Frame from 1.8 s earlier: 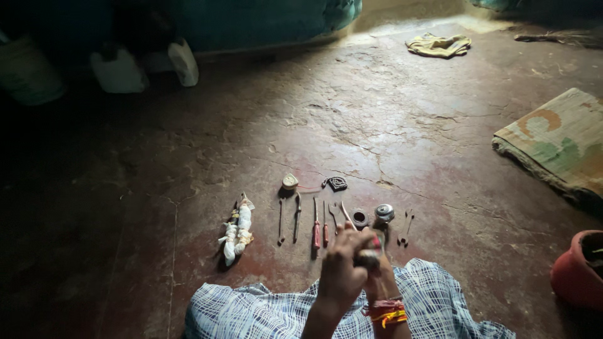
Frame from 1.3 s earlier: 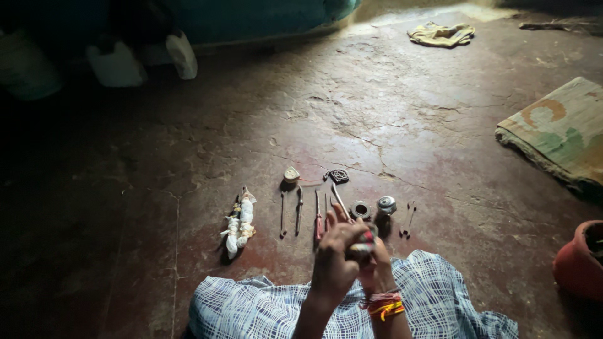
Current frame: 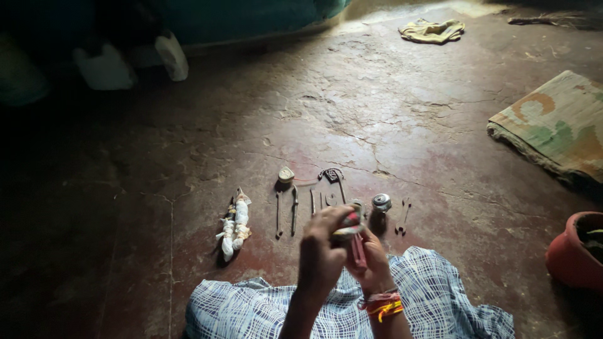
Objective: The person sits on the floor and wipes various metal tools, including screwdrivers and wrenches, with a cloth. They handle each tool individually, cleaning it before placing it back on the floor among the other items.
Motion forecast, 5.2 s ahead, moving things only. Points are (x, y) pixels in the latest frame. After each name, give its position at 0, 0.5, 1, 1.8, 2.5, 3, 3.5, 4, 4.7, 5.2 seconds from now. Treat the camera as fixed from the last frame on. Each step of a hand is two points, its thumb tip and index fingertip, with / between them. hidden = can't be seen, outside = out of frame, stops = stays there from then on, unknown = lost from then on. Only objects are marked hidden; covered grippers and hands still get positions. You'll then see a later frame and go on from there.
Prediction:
large red-handled flathead screwdriver: (353, 231) (356, 226) (347, 217) (349, 211) (363, 229) (367, 229) (347, 220) (363, 235) (356, 232) (353, 221)
crumpled multicolored cloth rag: (349, 226) (370, 275) (360, 248) (360, 239) (341, 244) (375, 276) (363, 242) (367, 265) (371, 278) (363, 247)
left hand: (337, 246)/(350, 213) (362, 284)/(374, 262) (346, 262)/(361, 231) (346, 258)/(359, 226) (338, 260)/(348, 234) (359, 290)/(377, 262) (351, 260)/(363, 229) (357, 277)/(370, 253) (358, 289)/(371, 262) (349, 266)/(363, 235)
right hand: (356, 224)/(344, 213) (365, 222)/(350, 216) (358, 223)/(336, 214) (359, 227)/(341, 210) (369, 220)/(351, 216) (375, 225)/(353, 211) (355, 240)/(336, 218) (366, 227)/(352, 217) stops

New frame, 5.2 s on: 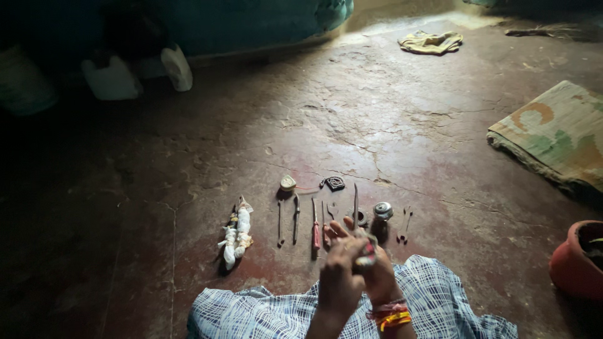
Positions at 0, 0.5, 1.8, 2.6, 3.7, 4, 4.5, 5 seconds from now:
large red-handled flathead screwdriver: (355, 226) (362, 230) (364, 234) (356, 237) (363, 240) (358, 236) (364, 234) (357, 230)
crumpled multicolored cloth rag: (366, 252) (349, 259) (370, 271) (369, 267) (375, 288) (344, 241) (379, 287) (378, 263)
left hand: (351, 272)/(366, 240) (340, 274)/(352, 243) (355, 281)/(371, 260) (356, 279)/(370, 256) (365, 293)/(377, 275) (333, 260)/(344, 228) (361, 300)/(381, 275) (373, 275)/(378, 253)
right hand: (366, 234)/(346, 222) (372, 226)/(350, 217) (372, 234)/(361, 215) (382, 228)/(349, 219) (385, 229)/(356, 222) (366, 230)/(353, 223) (372, 227)/(354, 220) (373, 238)/(348, 219)

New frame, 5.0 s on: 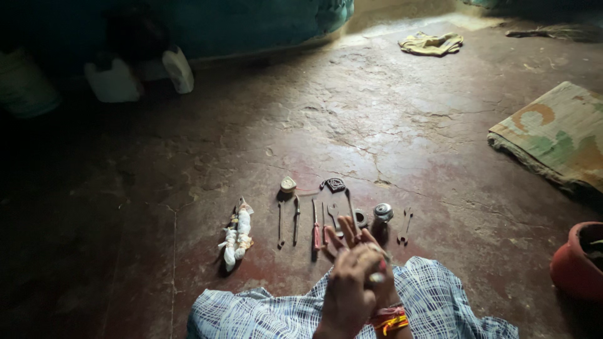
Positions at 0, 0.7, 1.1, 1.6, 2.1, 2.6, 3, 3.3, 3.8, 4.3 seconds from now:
large red-handled flathead screwdriver: (357, 234) (357, 236) (361, 252) (358, 242) (362, 232) (360, 246) (353, 228) (371, 231) (355, 239) (360, 244)
crumpled multicolored cloth rag: (378, 266) (378, 264) (361, 285) (373, 276) (354, 248) (376, 291) (361, 254) (373, 293) (372, 273) (350, 264)
left hand: (373, 279)/(378, 257) (363, 283)/(376, 256) (348, 300)/(365, 270) (358, 294)/(374, 265) (344, 267)/(356, 236) (362, 309)/(378, 277) (346, 272)/(361, 242) (361, 304)/(376, 280) (363, 286)/(371, 262) (347, 280)/(359, 255)
right hand: (373, 242)/(348, 222) (367, 237)/(341, 224) (363, 242)/(345, 238) (369, 238)/(345, 227) (366, 239)/(341, 230) (367, 240)/(351, 237) (362, 239)/(344, 229) (380, 234)/(364, 224) (380, 234)/(346, 227) (366, 235)/(346, 230)

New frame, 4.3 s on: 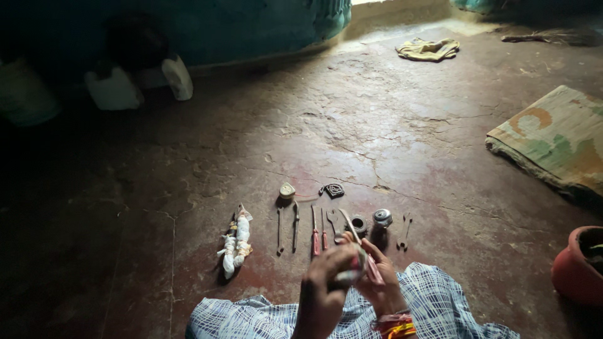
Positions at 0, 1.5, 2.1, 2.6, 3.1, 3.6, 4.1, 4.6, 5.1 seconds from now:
large red-handled flathead screwdriver: (361, 246) (370, 239) (355, 241) (315, 233) (333, 249) (327, 264) (329, 270) (310, 253) (330, 263)
crumpled multicolored cloth rag: (351, 266) (359, 250) (358, 296) (326, 254) (310, 247) (270, 223) (292, 245) (332, 262) (289, 247)
left hand: (348, 282)/(360, 257) (355, 268)/(365, 241) (352, 303)/(361, 283) (320, 269)/(324, 240) (305, 255)/(309, 236) (268, 235)/(267, 212) (296, 256)/(294, 234) (323, 282)/(327, 251) (294, 254)/(289, 236)
right hand: (366, 237)/(346, 232) (379, 237)/(366, 227) (364, 246)/(348, 228) (330, 266)/(333, 239) (335, 265)/(337, 250) (332, 280)/(333, 267) (337, 284)/(333, 269) (332, 284)/(330, 244) (337, 278)/(339, 240)

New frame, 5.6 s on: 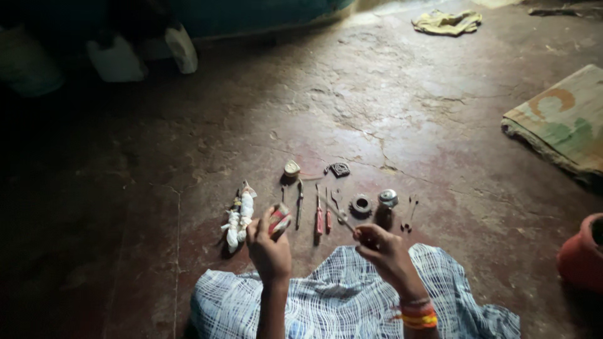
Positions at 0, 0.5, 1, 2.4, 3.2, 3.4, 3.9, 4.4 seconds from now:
large red-handled flathead screwdriver: (351, 228) (340, 232) (342, 229) (327, 228) (335, 239) stops
crumpled multicolored cloth rag: (278, 220) (303, 202) (341, 219) (349, 243) (329, 246) (277, 223) (326, 240) (303, 236)
left hand: (289, 227)/(279, 209) (305, 214)/(302, 195) (332, 232)/(335, 206) (336, 253)/(342, 231) (324, 257)/(322, 228) (281, 234)/(270, 212) (326, 251)/(325, 227) (300, 231)/(304, 218)
right hand: (356, 248)/(356, 228) (347, 244)/(353, 225) (348, 238)/(354, 230) (343, 248)/(347, 225) (343, 249)/(350, 241) (343, 252)/(345, 243) (346, 244)/(334, 242) (349, 243)/(339, 251)

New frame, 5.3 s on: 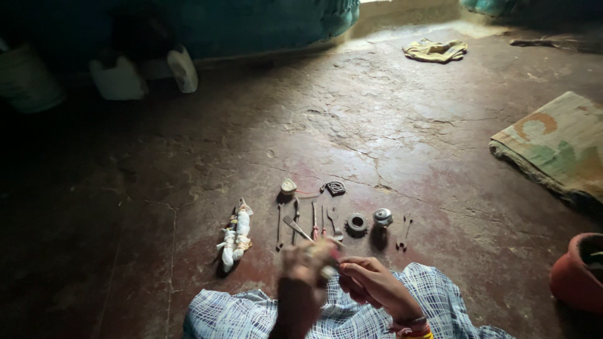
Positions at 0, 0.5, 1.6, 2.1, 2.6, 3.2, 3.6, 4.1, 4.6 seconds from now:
large red-handled flathead screwdriver: (335, 262) (330, 259) (334, 260) (337, 261) (335, 257) (328, 257) (319, 255) (288, 229) (271, 208)
crumpled multicolored cloth rag: (327, 258) (294, 244) (290, 231) (341, 256) (278, 221) (282, 221) (272, 221) (221, 258) (229, 249)
left hand: (325, 266)/(328, 246) (299, 246)/(295, 234) (294, 236)/(292, 218) (335, 266)/(336, 247) (281, 228)/(281, 212) (289, 231)/(282, 211) (271, 230)/(269, 212) (210, 254)/(215, 249) (215, 246)/(223, 241)
right hand: (344, 263)/(338, 276) (344, 261)/(332, 267) (352, 260)/(340, 265) (348, 261)/(337, 265) (350, 257)/(330, 258) (337, 263)/(325, 261) (325, 265)/(316, 255) (289, 242)/(289, 225) (269, 221)/(268, 205)

